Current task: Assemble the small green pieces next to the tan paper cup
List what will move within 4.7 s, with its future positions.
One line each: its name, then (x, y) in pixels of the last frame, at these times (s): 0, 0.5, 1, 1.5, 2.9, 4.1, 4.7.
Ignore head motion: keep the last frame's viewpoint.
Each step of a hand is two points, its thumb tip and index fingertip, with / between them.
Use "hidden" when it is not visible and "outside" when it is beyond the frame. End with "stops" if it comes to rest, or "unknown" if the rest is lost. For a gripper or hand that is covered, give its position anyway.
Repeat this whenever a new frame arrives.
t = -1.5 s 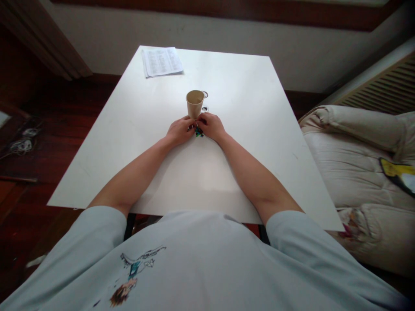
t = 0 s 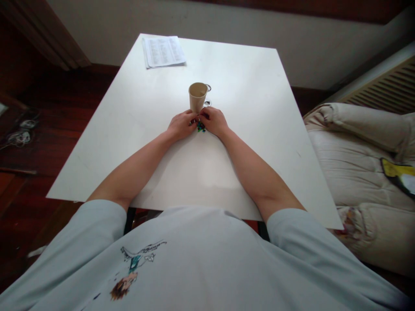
small bead: hidden hidden hidden hidden (197, 119) (196, 82) hidden
left hand: (196, 124)/(199, 123) (195, 124)/(199, 123) (195, 124)/(198, 124) (196, 124)/(198, 124) (195, 121)/(196, 122) (194, 84)/(196, 86) (185, 127)/(190, 125)

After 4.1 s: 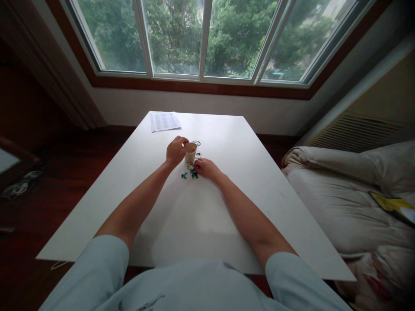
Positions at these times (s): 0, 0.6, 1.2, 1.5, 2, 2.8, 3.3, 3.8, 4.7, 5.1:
small bead: hidden hidden (194, 163) (196, 155) (192, 143) hidden hidden hidden hidden hidden
left hand: (187, 143)/(188, 145) (181, 174)/(185, 172) (182, 172)/(184, 173) (182, 172)/(184, 172) (181, 170)/(185, 170) (181, 165)/(185, 166) (182, 163)/(183, 162) (183, 169)/(185, 169) (187, 164)/(188, 165) (187, 162)/(187, 164)
right hand: (197, 168)/(194, 168) (195, 169)/(192, 168) (196, 167)/(195, 168) (197, 158)/(196, 159) (195, 145)/(191, 144) (199, 165)/(196, 163) (198, 165)/(196, 165) (199, 164)/(197, 164) (192, 162)/(192, 163) (188, 162)/(188, 164)

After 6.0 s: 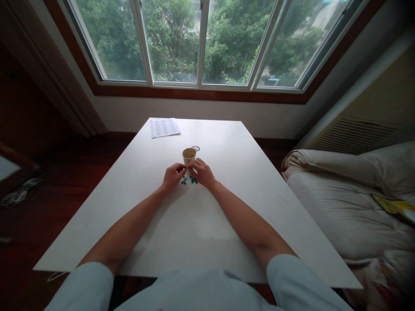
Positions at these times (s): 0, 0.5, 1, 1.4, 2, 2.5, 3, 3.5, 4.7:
small bead: (187, 168) (193, 160) (199, 150) hidden hidden hidden hidden hidden hidden
right hand: (188, 169)/(188, 171) (192, 162)/(192, 163) (200, 152)/(199, 154) (195, 169)/(194, 167) (194, 170)/(193, 170) (194, 170)/(193, 169) (195, 170)/(193, 171) (197, 165)/(196, 166) (205, 160)/(202, 161)

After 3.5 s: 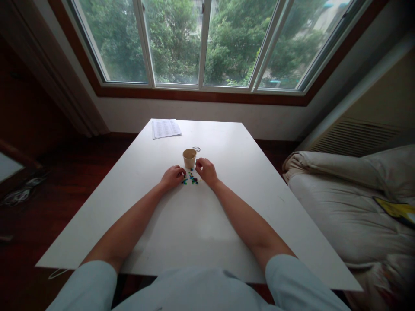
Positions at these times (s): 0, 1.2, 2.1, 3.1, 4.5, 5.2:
left hand: (182, 176)/(186, 176) (183, 176)/(186, 177) (183, 176)/(185, 177) (180, 174)/(185, 174) (185, 169)/(184, 168) (188, 168)/(187, 170)
right hand: (197, 166)/(197, 167) (206, 162)/(203, 162) (199, 167)/(198, 167) (197, 162)/(193, 164) (192, 166)/(189, 166) (189, 169)/(188, 171)

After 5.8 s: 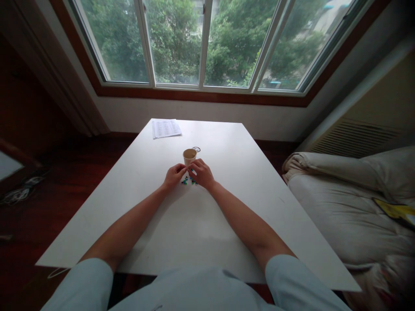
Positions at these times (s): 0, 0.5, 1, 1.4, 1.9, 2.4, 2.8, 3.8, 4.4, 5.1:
small bead: (187, 167) (188, 166) (188, 167) (187, 167) (187, 167) (194, 160) (197, 153) hidden hidden hidden
right hand: (188, 169)/(188, 171) (188, 170)/(187, 171) (188, 170)/(187, 171) (188, 170)/(187, 172) (188, 170)/(187, 171) (195, 160)/(194, 162) (197, 154)/(196, 154) (197, 170)/(194, 169) (197, 167)/(196, 168) (202, 161)/(199, 161)

